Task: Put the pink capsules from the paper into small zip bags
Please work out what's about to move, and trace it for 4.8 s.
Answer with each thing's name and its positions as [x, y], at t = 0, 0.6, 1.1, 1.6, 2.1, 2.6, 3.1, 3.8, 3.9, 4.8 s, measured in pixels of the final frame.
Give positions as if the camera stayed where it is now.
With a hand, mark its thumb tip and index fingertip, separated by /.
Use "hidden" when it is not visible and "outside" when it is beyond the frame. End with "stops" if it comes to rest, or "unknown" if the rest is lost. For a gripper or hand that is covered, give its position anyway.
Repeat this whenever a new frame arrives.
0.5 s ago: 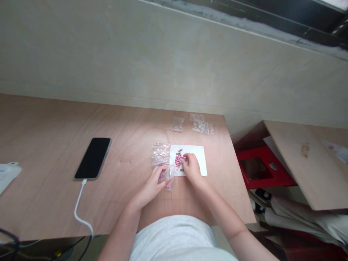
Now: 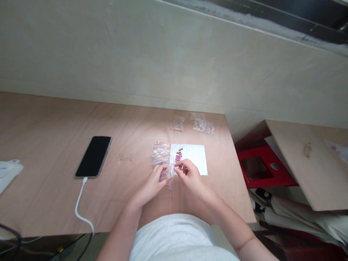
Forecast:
left hand: [170, 178]/[172, 170] [172, 177]/[174, 168] [170, 182]/[172, 169] [172, 182]/[172, 167] [170, 179]/[167, 162] [171, 178]/[167, 162] [171, 178]/[168, 164] [170, 176]/[167, 164] [170, 176]/[167, 164] [168, 173]/[164, 163]
right hand: [178, 167]/[176, 167] [182, 162]/[180, 159] [180, 169]/[178, 165] [182, 168]/[186, 166] [181, 172]/[181, 169] [180, 172]/[178, 168] [180, 171]/[182, 166] [177, 172]/[176, 170] [178, 172]/[176, 169] [187, 159]/[186, 157]

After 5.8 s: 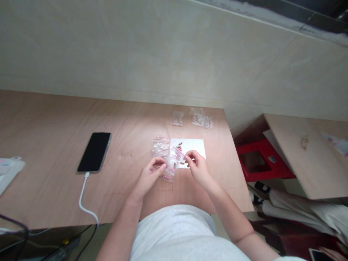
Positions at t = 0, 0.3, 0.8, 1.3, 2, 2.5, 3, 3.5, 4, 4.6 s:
clear zip bag with red seal: [174, 158] [175, 162] [172, 169] [172, 172] [173, 172] [173, 172] [172, 169] [173, 172] [171, 171] [162, 171]
left hand: [166, 165]/[165, 163] [166, 172]/[165, 171] [168, 167]/[170, 169] [170, 170]/[169, 178] [172, 170]/[172, 176] [173, 170]/[173, 175] [166, 167]/[166, 168] [171, 171]/[171, 174] [166, 166]/[167, 167] [160, 173]/[156, 165]
right hand: [187, 156]/[185, 160] [189, 158]/[187, 161] [182, 164]/[180, 165] [177, 169]/[179, 171] [177, 170]/[180, 172] [177, 170]/[181, 173] [181, 169]/[180, 168] [175, 171]/[175, 173] [176, 172]/[179, 164] [167, 177]/[168, 174]

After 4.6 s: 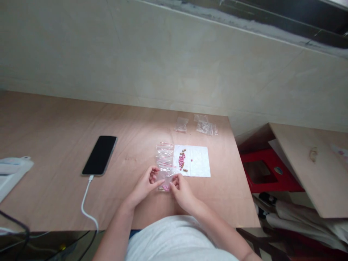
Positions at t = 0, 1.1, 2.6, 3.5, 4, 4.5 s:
clear zip bag with red seal: [166, 178] [166, 161] stops
small clear zip bag: [182, 125] [182, 125] [176, 188] [178, 186] [172, 172] [171, 174]
left hand: [164, 179]/[160, 171] [155, 167]/[152, 163] [174, 192]/[171, 196] [179, 193]/[185, 179] [173, 181]/[174, 166] [173, 181]/[174, 169]
right hand: [171, 184]/[172, 181] [186, 132]/[181, 132] [180, 191]/[182, 198] [183, 184]/[185, 190] [188, 170]/[188, 169] [180, 177]/[179, 174]

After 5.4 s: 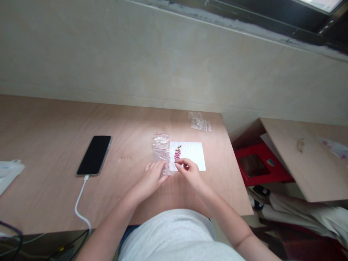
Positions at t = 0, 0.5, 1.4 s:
right hand: [176, 166]/[174, 164] [175, 167]/[173, 166] [181, 157]/[180, 158]

